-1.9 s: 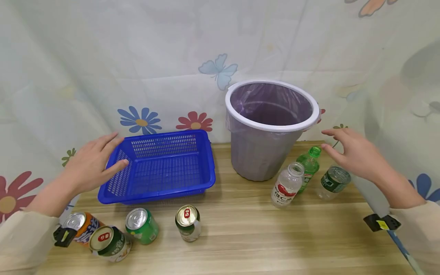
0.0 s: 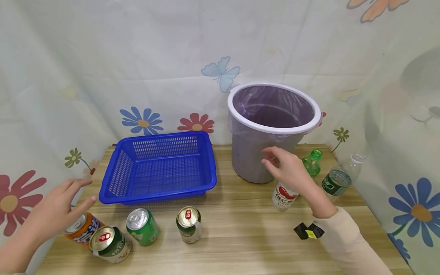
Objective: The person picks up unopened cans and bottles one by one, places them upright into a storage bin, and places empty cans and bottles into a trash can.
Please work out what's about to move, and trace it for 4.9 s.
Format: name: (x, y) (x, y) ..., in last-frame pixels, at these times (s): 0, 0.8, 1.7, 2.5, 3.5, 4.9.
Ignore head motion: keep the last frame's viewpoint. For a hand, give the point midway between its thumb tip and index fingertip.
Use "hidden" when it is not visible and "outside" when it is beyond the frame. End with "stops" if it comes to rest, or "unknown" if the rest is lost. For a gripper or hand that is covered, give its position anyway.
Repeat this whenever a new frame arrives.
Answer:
left hand: (103, 188) (101, 206) (101, 219) (101, 222) (101, 223) (101, 225)
right hand: (265, 157) (244, 160) (224, 160) (217, 162) (214, 163) (213, 165)

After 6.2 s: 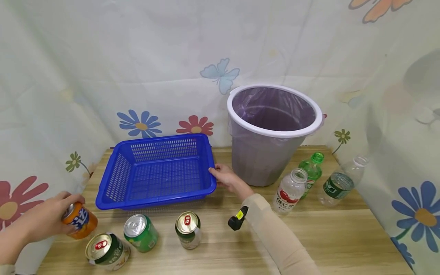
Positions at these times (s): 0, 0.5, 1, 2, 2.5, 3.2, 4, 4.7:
orange soda can: (80, 221) (74, 205) (77, 183) (106, 165) (115, 163) (126, 164) (130, 168) (133, 167)
left hand: (89, 215) (83, 200) (86, 179) (116, 160) (124, 157) (136, 160) (141, 163) (143, 162)

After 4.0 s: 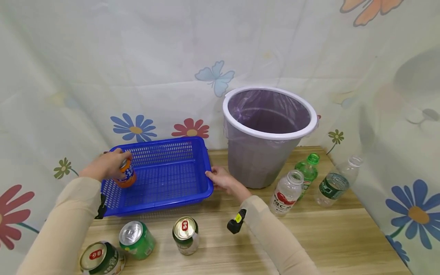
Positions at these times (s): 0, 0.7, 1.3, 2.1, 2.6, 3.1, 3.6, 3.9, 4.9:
orange soda can: (125, 173) (128, 172) (131, 170) (131, 168) (131, 168) (132, 167) stops
left hand: (136, 168) (138, 166) (140, 165) (140, 163) (140, 161) (140, 159) (140, 158) stops

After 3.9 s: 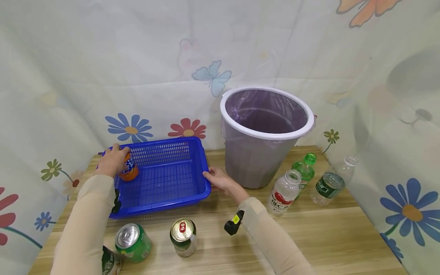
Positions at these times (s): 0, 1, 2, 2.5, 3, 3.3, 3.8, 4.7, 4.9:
left hand: (136, 158) (135, 155) (139, 153) (136, 157) (135, 167) (136, 174) (132, 184) (124, 210) (120, 216)

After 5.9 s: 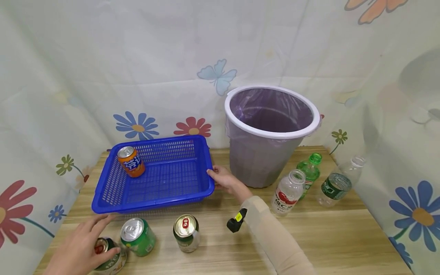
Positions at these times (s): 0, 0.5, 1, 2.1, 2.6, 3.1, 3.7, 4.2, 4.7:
dark green and white can with gold top: (108, 256) (108, 256) (109, 255) (109, 255) (109, 256) (107, 251) (104, 242) (101, 233) (97, 227)
left hand: (127, 230) (125, 240) (123, 249) (123, 250) (122, 249) (121, 246) (117, 237) (114, 229) (111, 225)

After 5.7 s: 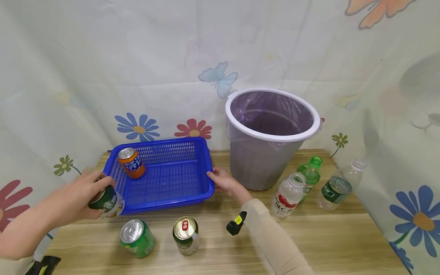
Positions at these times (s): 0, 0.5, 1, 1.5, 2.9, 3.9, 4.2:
dark green and white can with gold top: (107, 200) (111, 192) (116, 186) (118, 180) (125, 176) (129, 176) (129, 177)
left hand: (117, 199) (122, 190) (125, 182) (128, 176) (134, 172) (138, 172) (139, 173)

